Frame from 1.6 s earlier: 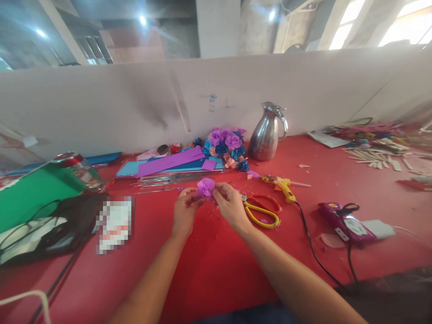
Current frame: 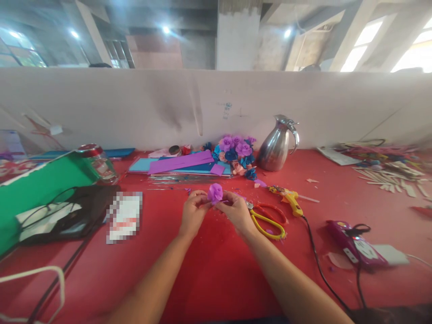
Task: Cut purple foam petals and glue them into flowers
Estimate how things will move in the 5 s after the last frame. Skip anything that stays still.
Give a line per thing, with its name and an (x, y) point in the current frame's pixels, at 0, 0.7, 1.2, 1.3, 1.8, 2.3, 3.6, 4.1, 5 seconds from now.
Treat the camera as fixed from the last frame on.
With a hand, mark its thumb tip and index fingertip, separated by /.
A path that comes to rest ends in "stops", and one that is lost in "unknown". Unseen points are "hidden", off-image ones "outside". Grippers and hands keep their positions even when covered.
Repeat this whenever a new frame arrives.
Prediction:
right hand: (215, 203)/(213, 198) (215, 201)/(213, 201) (217, 199)/(216, 201) (217, 200)/(216, 202) (217, 199)/(215, 198) (216, 201)/(215, 194) (229, 200)/(226, 194) (215, 200)/(216, 202) (220, 197)/(220, 194)

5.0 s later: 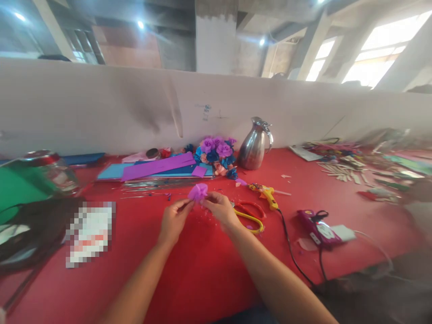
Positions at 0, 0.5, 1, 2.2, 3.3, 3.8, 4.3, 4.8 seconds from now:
purple foam flower: (198, 193) (199, 200) (197, 205) (197, 208) (191, 210) (195, 208) (192, 191) (191, 189)
yellow hot glue gun: (267, 193) hidden hidden (211, 220) (198, 209) (242, 196) (273, 186) (273, 192)
left hand: (195, 203)/(195, 201) (193, 208)/(195, 208) (191, 215)/(194, 216) (191, 217)/(193, 216) (187, 216)/(187, 220) (186, 218)/(188, 222) (185, 203)/(187, 203) (188, 202)/(188, 203)

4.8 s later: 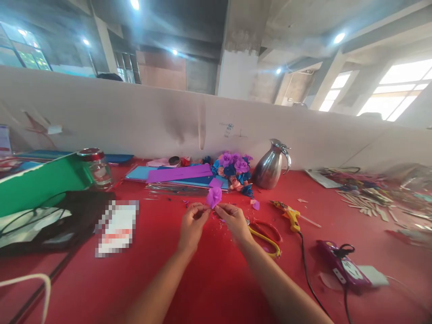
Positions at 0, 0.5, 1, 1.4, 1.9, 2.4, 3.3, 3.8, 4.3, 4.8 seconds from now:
purple foam flower: (214, 197) (219, 201) (222, 202) (219, 203) (217, 203) (219, 202) (218, 203) (216, 204) (220, 209) (220, 207)
left hand: (210, 209)/(210, 210) (213, 213)/(213, 214) (216, 214)/(217, 215) (217, 213)/(213, 213) (218, 214)/(213, 212) (214, 211)/(214, 211) (217, 214)/(216, 212) (213, 211)/(215, 210) (217, 213)/(218, 215) (217, 214)/(217, 216)
right hand: (215, 208)/(211, 210) (219, 211)/(216, 212) (222, 211)/(222, 214) (219, 213)/(219, 217) (218, 213)/(218, 216) (217, 212)/(216, 215) (218, 216)/(213, 216) (227, 208)/(222, 207) (225, 208)/(222, 208) (227, 206)/(226, 207)

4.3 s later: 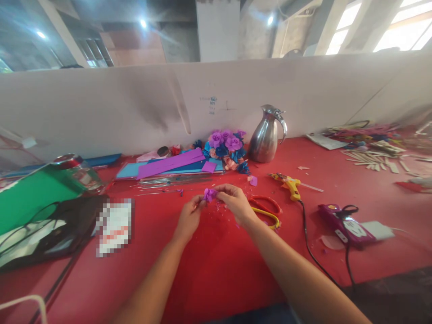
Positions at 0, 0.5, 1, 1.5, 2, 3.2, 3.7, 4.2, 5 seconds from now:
purple foam flower: (210, 194) (210, 193) (206, 193) (205, 194) (214, 199) (212, 199) (206, 195) (208, 197) (201, 194)
left hand: (207, 199)/(210, 200) (208, 200)/(209, 202) (208, 200)/(209, 199) (208, 202)/(209, 200) (213, 207)/(215, 208) (212, 206)/(214, 203) (208, 204)/(209, 198) (210, 206)/(211, 200) (203, 202)/(202, 202)
right hand: (214, 193)/(212, 193) (216, 191)/(216, 192) (215, 191)/(215, 194) (214, 194)/(215, 196) (217, 190)/(213, 190) (218, 191)/(215, 192) (214, 193)/(216, 197) (215, 189)/(217, 196) (207, 202)/(211, 203)

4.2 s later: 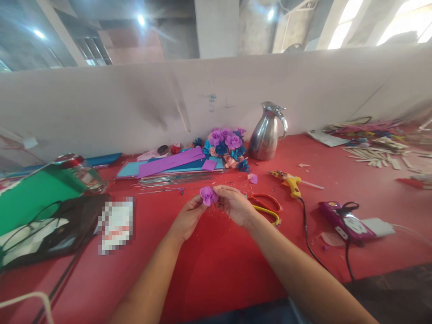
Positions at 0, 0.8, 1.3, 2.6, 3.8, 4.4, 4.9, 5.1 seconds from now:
left hand: (210, 204)/(211, 198) (204, 200)/(203, 200) unknown
right hand: (215, 188)/(216, 194) (207, 200)/(211, 201) (202, 203)/(207, 208) (212, 195)/(211, 201) (212, 195)/(214, 196) stops

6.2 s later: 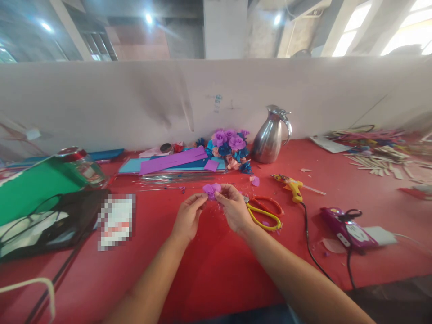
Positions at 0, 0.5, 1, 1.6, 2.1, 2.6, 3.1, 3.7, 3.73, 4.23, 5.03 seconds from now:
purple foam flower: (211, 190) (212, 190) (210, 191) (209, 190) (207, 191) (208, 187) (206, 190) (204, 190) (204, 190) (198, 191) (207, 196)
right hand: (216, 193)/(220, 188) (217, 193)/(220, 188) (216, 193)/(217, 196) (216, 192)/(216, 195) (222, 192)/(219, 192) (208, 199)/(207, 201) (209, 201)/(206, 204) (210, 201)/(205, 203) (210, 201)/(205, 203) (213, 201)/(207, 199) (209, 197)/(205, 199)

